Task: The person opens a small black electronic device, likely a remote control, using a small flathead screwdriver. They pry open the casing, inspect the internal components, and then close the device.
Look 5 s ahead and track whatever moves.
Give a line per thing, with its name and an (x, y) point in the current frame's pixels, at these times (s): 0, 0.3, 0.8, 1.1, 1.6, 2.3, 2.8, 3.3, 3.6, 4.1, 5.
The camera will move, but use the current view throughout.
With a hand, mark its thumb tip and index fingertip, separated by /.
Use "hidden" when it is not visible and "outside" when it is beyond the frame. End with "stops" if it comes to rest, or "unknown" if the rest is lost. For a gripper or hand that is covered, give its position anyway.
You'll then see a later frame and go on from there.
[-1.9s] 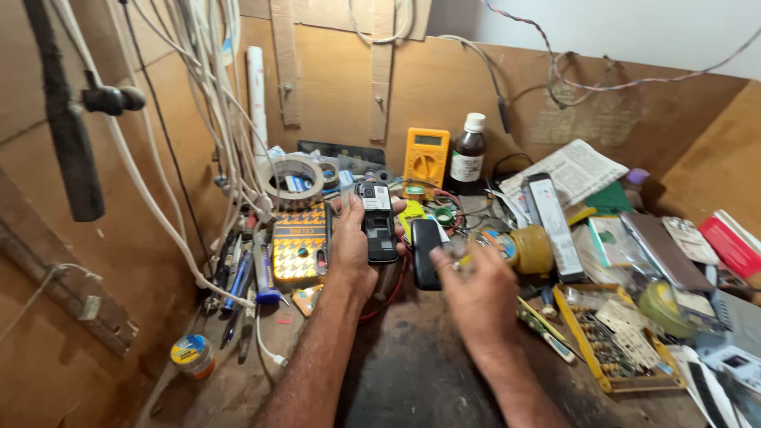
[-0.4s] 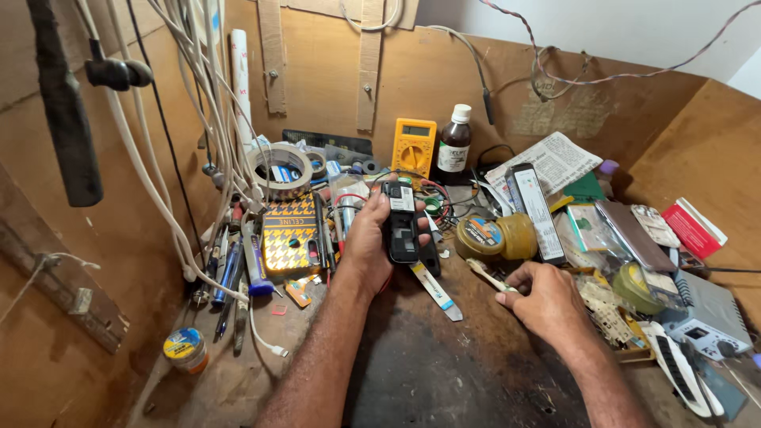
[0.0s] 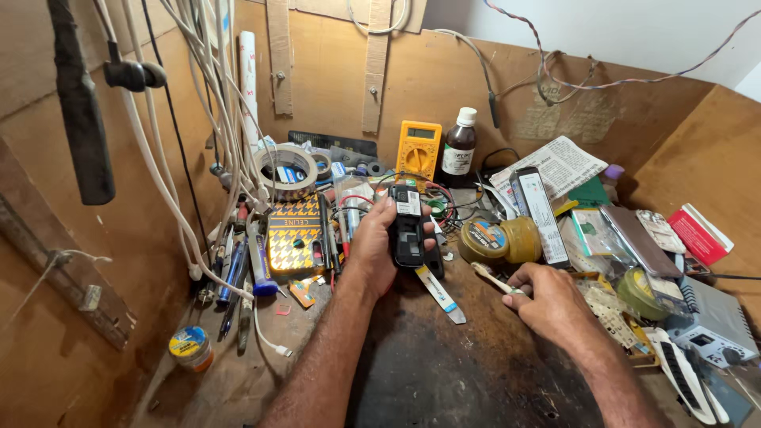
white and green toothbrush: (507, 289) (512, 285) (516, 290) (511, 278) (506, 308) stops
thin yellow screwdriver: hidden hidden hidden hidden (509, 290) (484, 208) (437, 201) (426, 205) (418, 203) (419, 202) (426, 205)
left hand: (388, 198)/(408, 192) (388, 200)/(415, 200) (391, 201)/(417, 203) (392, 202)/(419, 203) (391, 204)/(419, 202) (385, 193)/(403, 179) (385, 193)/(407, 175) (387, 196)/(408, 177) (383, 196)/(400, 174) stops
right hand: (501, 299)/(514, 287) (508, 295)/(517, 277) (505, 304)/(518, 288) (497, 288)/(511, 280) (519, 307)/(530, 304) (479, 214)/(510, 172) (430, 210)/(456, 177) (415, 215)/(439, 187) (402, 212)/(426, 179) (416, 197)/(436, 162) (435, 206)/(448, 170)

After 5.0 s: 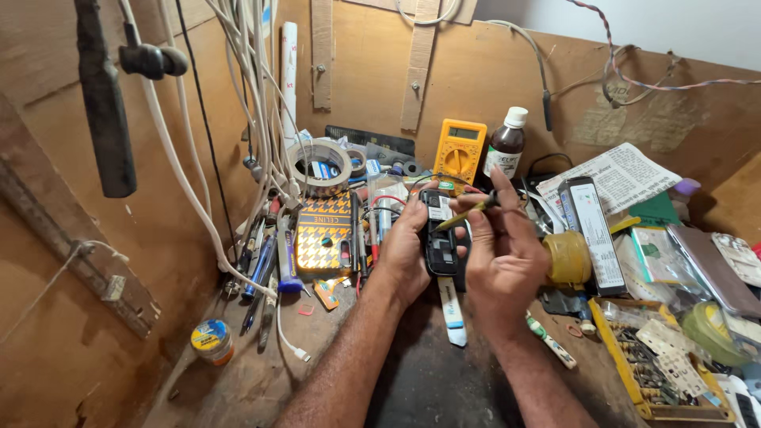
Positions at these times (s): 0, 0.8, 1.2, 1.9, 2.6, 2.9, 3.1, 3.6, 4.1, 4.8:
thin yellow screwdriver: (464, 215) (463, 216) (466, 213) (468, 216) (470, 224) (508, 218) (533, 217) (511, 219) (497, 221) (497, 216)
left hand: (418, 201)/(435, 179) (418, 203)/(435, 182) (420, 203)/(435, 181) (426, 204)/(441, 185) (430, 207)/(443, 188) (418, 202)/(436, 189) (436, 211)/(440, 194) (454, 222)/(450, 194) (462, 240)/(446, 189) (462, 239)/(449, 194)
right hand: (473, 216)/(492, 177) (459, 219)/(485, 180) (451, 214)/(479, 178) (452, 221)/(482, 183) (462, 229)/(494, 189) (514, 217)/(557, 180) (536, 213)/(582, 183) (501, 218)/(539, 182) (480, 222)/(508, 190) (487, 219)/(516, 182)

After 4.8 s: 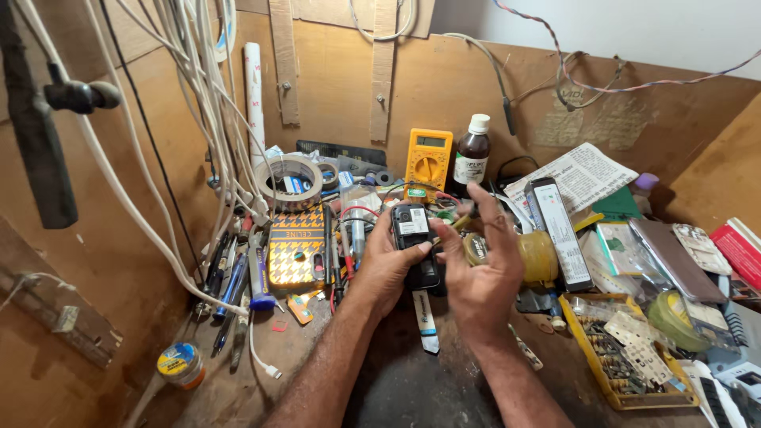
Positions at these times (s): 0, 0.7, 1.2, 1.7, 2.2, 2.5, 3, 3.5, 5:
black keypad mobile phone: (415, 246) (412, 249) (419, 256) (421, 259) (422, 260) (423, 263) (423, 264) (428, 268) (434, 267)
thin yellow screwdriver: (457, 224) (456, 227) (490, 214) (475, 211) (475, 208) (474, 210) (475, 207) (454, 211) (471, 209)
left hand: (430, 246)/(415, 203) (410, 218)/(412, 208) (428, 233)/(431, 214) (433, 234)/(435, 210) (434, 234)/(436, 211) (434, 238)/(436, 215) (435, 240)/(437, 217) (439, 246)/(439, 221) (448, 243)/(449, 215)
right hand: (447, 226)/(471, 190) (450, 228)/(468, 187) (495, 215)/(535, 181) (471, 208)/(504, 178) (469, 206)/(499, 170) (473, 206)/(501, 169) (461, 209)/(496, 173) (452, 209)/(479, 175) (475, 205)/(511, 169)

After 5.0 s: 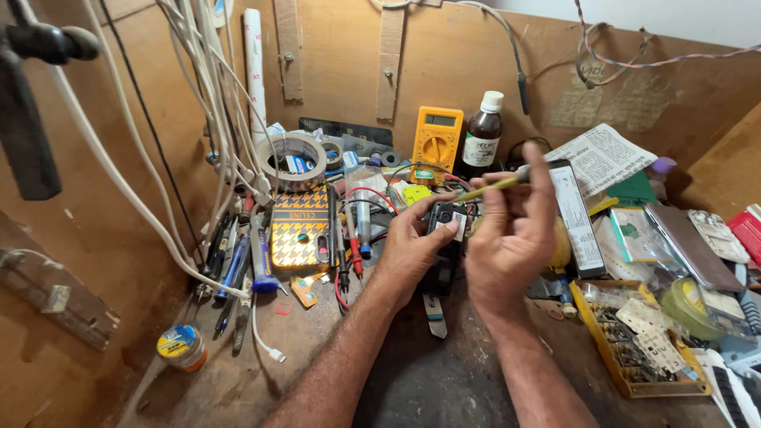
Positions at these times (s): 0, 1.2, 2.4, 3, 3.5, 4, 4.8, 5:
black keypad mobile phone: (444, 250) (436, 234) (402, 230) (394, 223) (406, 215) (412, 219) (432, 247) (431, 249)
black phone back cover: (463, 261) (463, 261) (463, 261) (427, 234) (434, 215) (438, 212) (428, 247) (426, 250)
thin yellow screwdriver: (487, 189) (515, 270) (534, 294) stops
left hand: (459, 226)/(460, 196) (433, 201)/(431, 202) (385, 189)/(392, 184) (367, 187)/(390, 185) (382, 186)/(388, 160) (393, 184)/(420, 193) (398, 191)/(449, 208) (401, 194)/(447, 209)
right hand: (492, 185)/(533, 147) (486, 247)/(495, 231) (452, 257)/(454, 240) (430, 264)/(453, 244) (435, 245)/(464, 209) (436, 246)/(462, 206) (502, 247)/(443, 206) (497, 246)/(440, 208)

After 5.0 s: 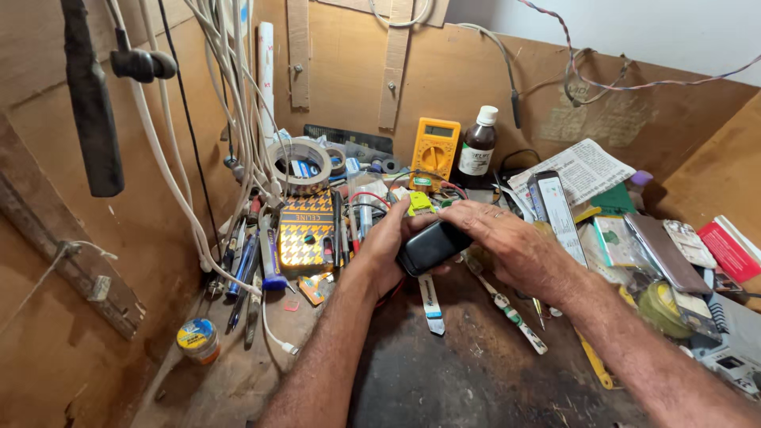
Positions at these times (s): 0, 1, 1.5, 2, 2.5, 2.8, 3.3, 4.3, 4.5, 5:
black keypad mobile phone: (433, 248) (440, 234) (446, 231) (441, 216) (449, 205) (445, 206) (445, 207) (416, 206) (409, 205) (409, 206)
black phone back cover: (434, 246) (442, 233) (447, 230) (442, 214) (450, 203) (445, 205) (445, 206) hidden hidden (409, 205)
left hand: (405, 197)/(447, 213) (440, 226)/(450, 204) (447, 240)/(451, 199) (435, 217)/(434, 200) (442, 216)/(435, 193) (433, 221)/(430, 207) (434, 224)/(430, 209) (407, 200)/(424, 199) (396, 200)/(418, 199) (382, 183)/(435, 194)
right hand: (494, 247)/(443, 210) (491, 230)/(484, 184) (476, 211)/(475, 204) (442, 233)/(448, 220) (440, 233)/(442, 229) (447, 235)/(446, 222) (448, 234)/(445, 224) (439, 237)/(440, 220) (444, 230)/(450, 220) (446, 233)/(449, 219)

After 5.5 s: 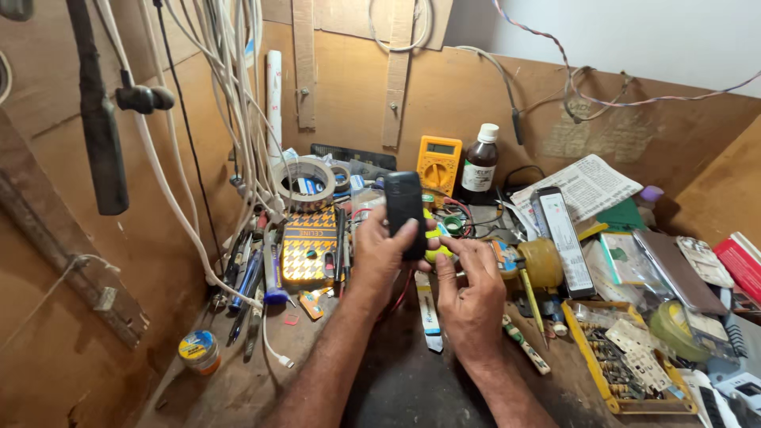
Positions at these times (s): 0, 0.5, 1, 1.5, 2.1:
black keypad mobile phone: (405, 216) (389, 170) hidden hidden hidden
black phone back cover: (405, 215) (389, 169) hidden hidden hidden
neon yellow phone body: (435, 244) (435, 244) (455, 251) hidden hidden
left hand: (415, 221)/(414, 205) (388, 184)/(381, 159) (443, 222)/(414, 210) (449, 237)/(414, 213) (383, 194)/(380, 171)
right hand: (439, 252)/(441, 238) (461, 245)/(467, 235) (466, 240)/(473, 233) stops

